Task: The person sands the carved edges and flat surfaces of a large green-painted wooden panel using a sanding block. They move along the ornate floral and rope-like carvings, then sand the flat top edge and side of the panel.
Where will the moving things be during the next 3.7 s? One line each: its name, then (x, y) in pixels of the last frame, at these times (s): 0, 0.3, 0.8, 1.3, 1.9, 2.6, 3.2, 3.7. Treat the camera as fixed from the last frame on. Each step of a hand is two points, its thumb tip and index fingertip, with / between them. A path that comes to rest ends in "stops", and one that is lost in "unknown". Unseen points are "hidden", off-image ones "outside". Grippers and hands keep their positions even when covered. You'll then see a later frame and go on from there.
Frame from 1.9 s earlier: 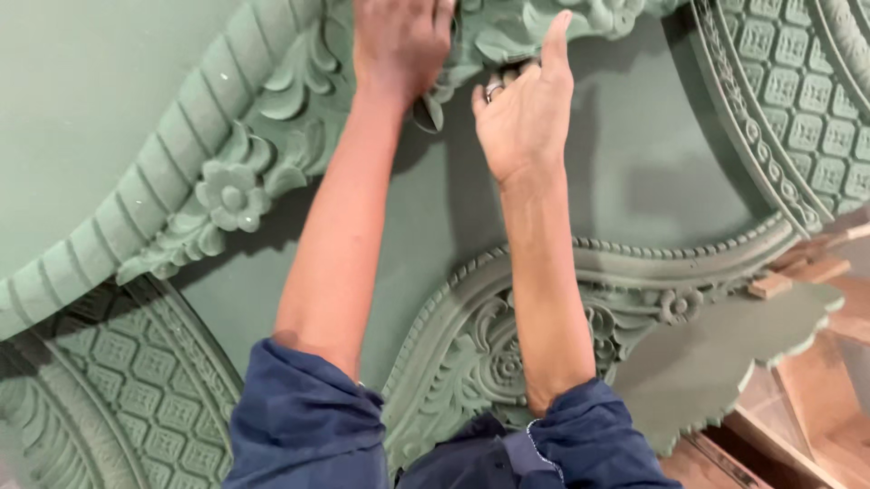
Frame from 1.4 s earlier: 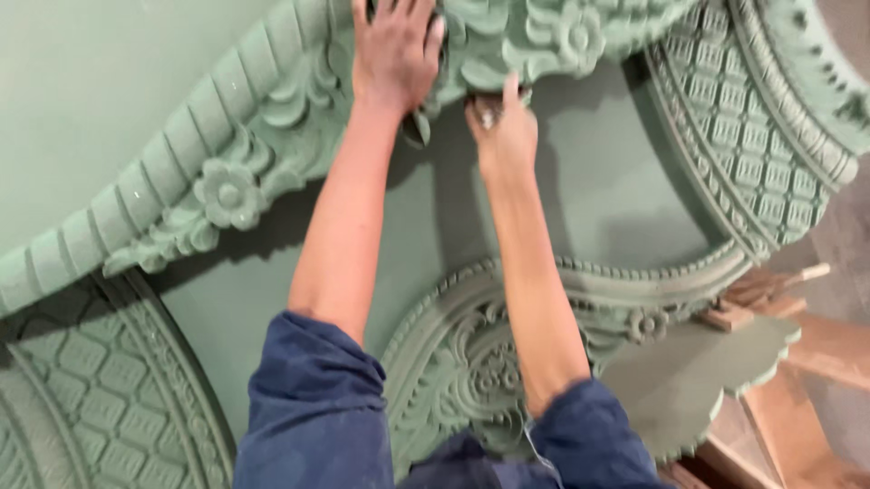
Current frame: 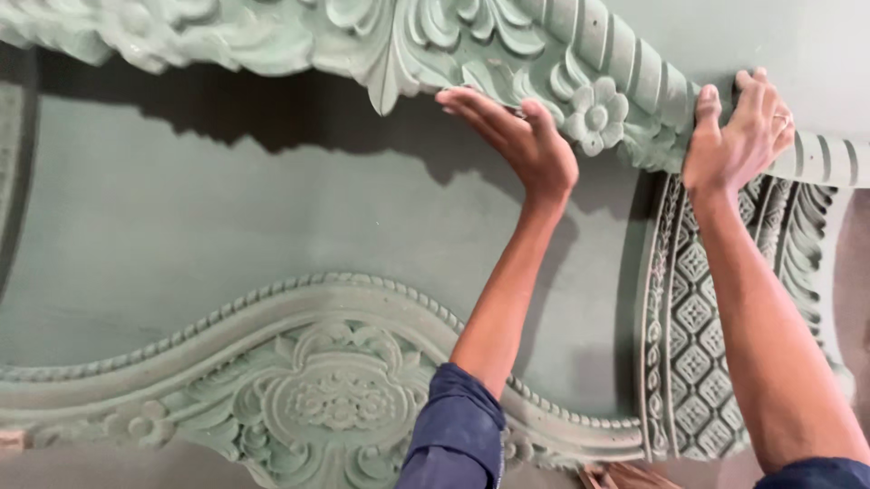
folded reddish-brown sandpaper: (506, 111) (555, 120) (498, 122) (471, 84) (481, 108) (460, 177) (449, 170) (463, 157)
left hand: (550, 123)/(476, 101) (585, 116)/(507, 110) (504, 98)/(471, 107) (525, 29)/(449, 86) (492, 90)/(480, 93) (459, 173)/(463, 173) (445, 160)/(449, 157) (448, 145)/(468, 151)
right hand: (714, 100)/(743, 83) (707, 96)/(743, 80) (703, 102)/(739, 87) (700, 104)/(737, 84) (699, 109)/(740, 94) (698, 98)/(738, 85) (704, 110)/(738, 95) (701, 105)/(739, 89)

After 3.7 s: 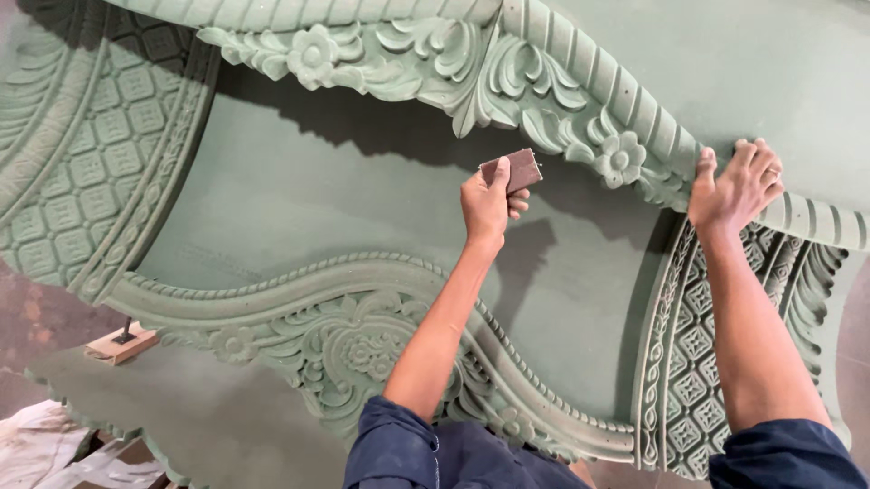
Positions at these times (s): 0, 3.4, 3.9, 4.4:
folded reddish-brown sandpaper: (513, 171) (516, 147) (516, 166) (516, 166)
right hand: (706, 159)/(738, 151) (549, 138)/(535, 138) (515, 161)/(537, 158) (507, 168)/(534, 157)

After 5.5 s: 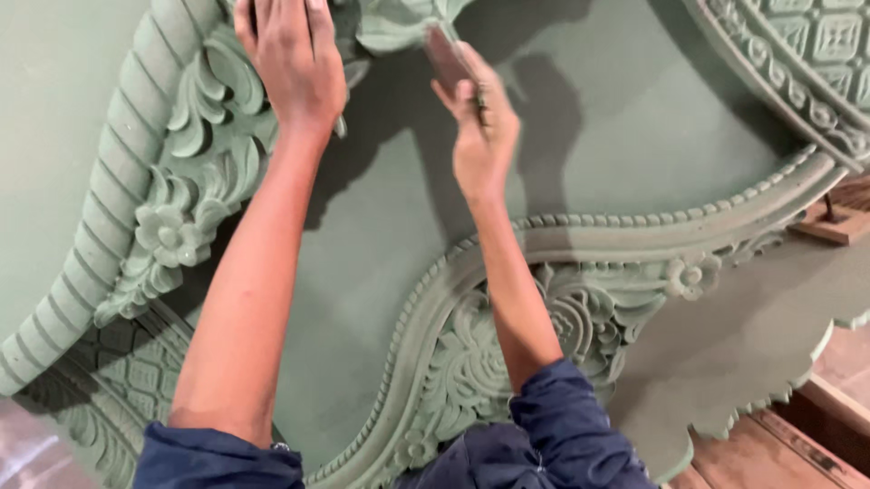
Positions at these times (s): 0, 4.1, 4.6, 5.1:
folded reddish-brown sandpaper: (451, 65) (398, 99) (379, 117) (413, 55)
left hand: (315, 3)/outside (325, 43)/(321, 53) unknown
right hand: (468, 89)/(466, 58) (389, 94)/(401, 62) (398, 127)/(407, 96) (397, 57)/(436, 52)

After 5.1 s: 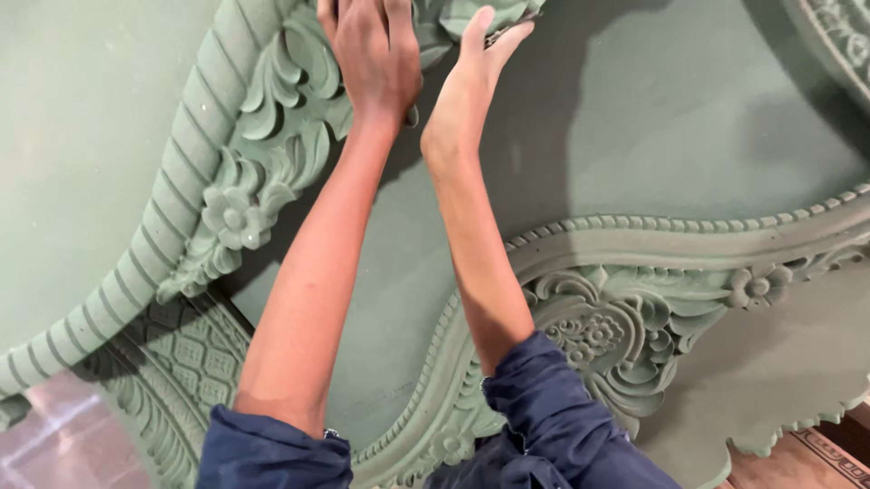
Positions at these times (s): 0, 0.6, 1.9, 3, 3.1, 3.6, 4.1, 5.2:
folded reddish-brown sandpaper: (500, 33) (471, 52) outside outside outside outside outside outside
green wooden lid with carved floral edge: (483, 14) (483, 14) outside outside outside outside outside outside
right hand: (489, 33)/(520, 30) outside outside outside outside outside outside outside

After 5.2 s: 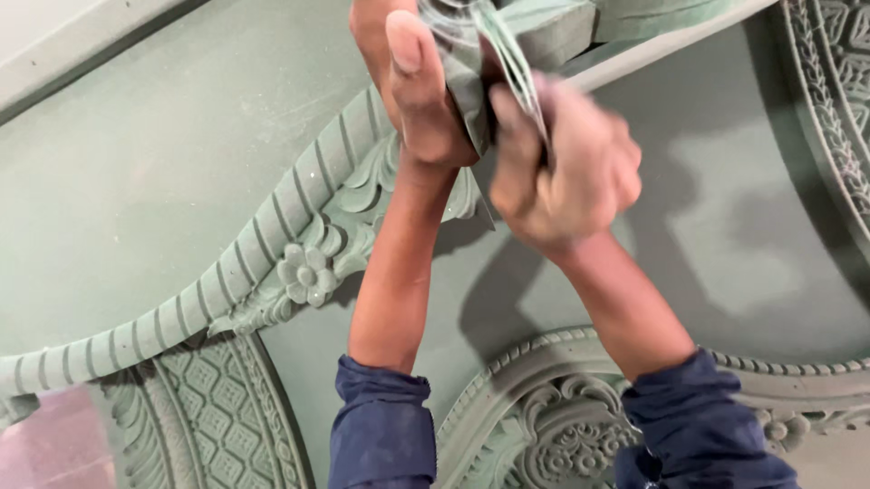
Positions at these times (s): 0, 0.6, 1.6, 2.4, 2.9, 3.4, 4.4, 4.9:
folded reddish-brown sandpaper: (513, 71) (512, 183) (571, 109) (538, 143) (626, 56) (659, 80) (667, 85) (549, 68)
green wooden lid with carved floral edge: (571, 22) (562, 37) (554, 27) (559, 55) (529, 41) (506, 61) (537, 40) (524, 38)
left hand: (456, 62)/(421, 12) (439, 53)/(418, 23) (453, 63)/(435, 28) (451, 72)/(421, 27) (407, 69)/(414, 27) (450, 91)/(417, 53) (426, 38)/(427, 21) (431, 39)/(422, 39)
right hand: (522, 120)/(550, 117) (521, 175)/(530, 166) (556, 110)/(589, 98) (541, 126)/(553, 115) (607, 45)/(619, 68) (636, 93)/(670, 73) (610, 87)/(643, 71) (552, 109)/(562, 28)

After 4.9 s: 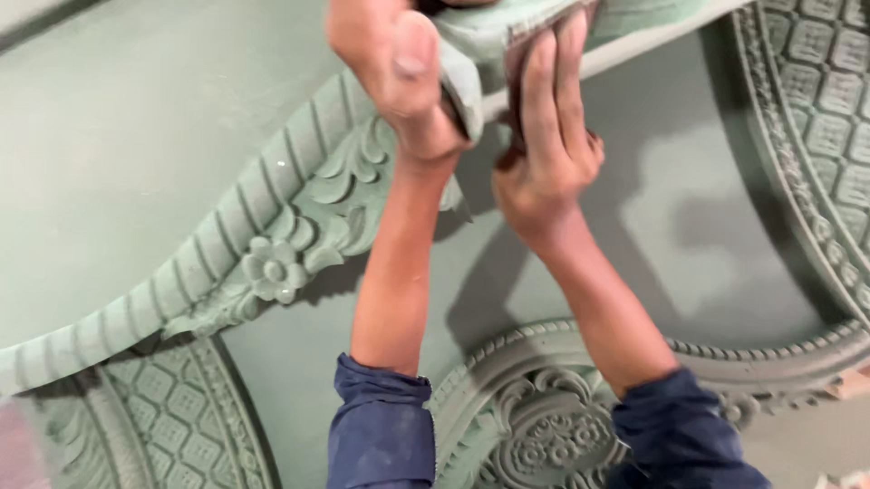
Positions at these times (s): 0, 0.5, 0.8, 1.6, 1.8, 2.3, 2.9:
folded reddish-brown sandpaper: (533, 57) (503, 82) (684, 114) (669, 36) (613, 29) (640, 30) (616, 34)
green wooden lid with carved floral edge: (510, 24) (465, 57) (574, 17) (572, 22) (553, 20) (567, 8) (552, 17)
left hand: (417, 19)/(406, 21) (431, 61)/(397, 15) (415, 48)/outside (424, 34)/outside (419, 38)/outside (421, 26)/outside (430, 36)/outside
right hand: (534, 100)/(548, 15) (532, 135)/(537, 67) (636, 136)/(685, 80) (597, 73)/outside (577, 90)/(599, 30) (598, 75)/(633, 2) (618, 65)/outside

